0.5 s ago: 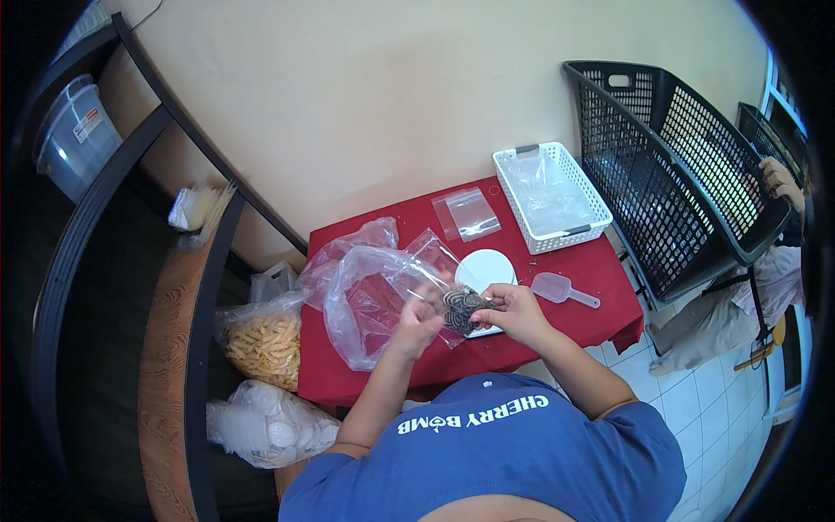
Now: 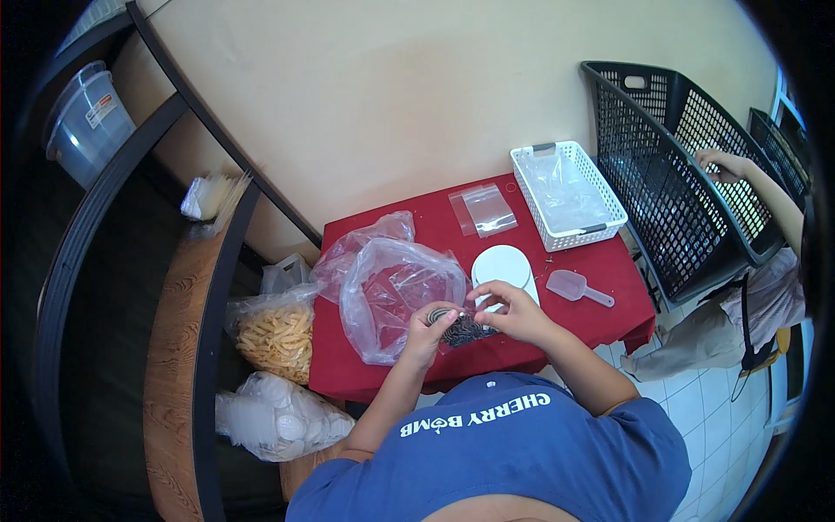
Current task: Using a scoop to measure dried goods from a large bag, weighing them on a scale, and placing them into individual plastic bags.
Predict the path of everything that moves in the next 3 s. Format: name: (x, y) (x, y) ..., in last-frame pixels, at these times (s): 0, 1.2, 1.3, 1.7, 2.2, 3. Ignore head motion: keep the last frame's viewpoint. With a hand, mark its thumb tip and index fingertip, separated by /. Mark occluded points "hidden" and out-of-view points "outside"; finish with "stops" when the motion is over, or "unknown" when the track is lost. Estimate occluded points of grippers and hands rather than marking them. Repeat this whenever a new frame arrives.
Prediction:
small clear plastic bag of dark dried goods: (463, 326) (573, 296) (600, 286) (643, 273) (650, 283) (656, 285)
large black plastic basket: (681, 183) (681, 183) (681, 183) (681, 183) (703, 191) (673, 217)
left hand: (454, 316)/(457, 308) (506, 309)/(508, 282) (517, 287)/(521, 258) (621, 274)/(632, 276) (679, 153)/(690, 157) (650, 215)/(649, 234)
right hand: (473, 316)/(473, 301) (589, 327)/(555, 250) (603, 323)/(585, 245) (623, 300)/(640, 235) (640, 309)/(639, 254) (656, 309)/(648, 263)

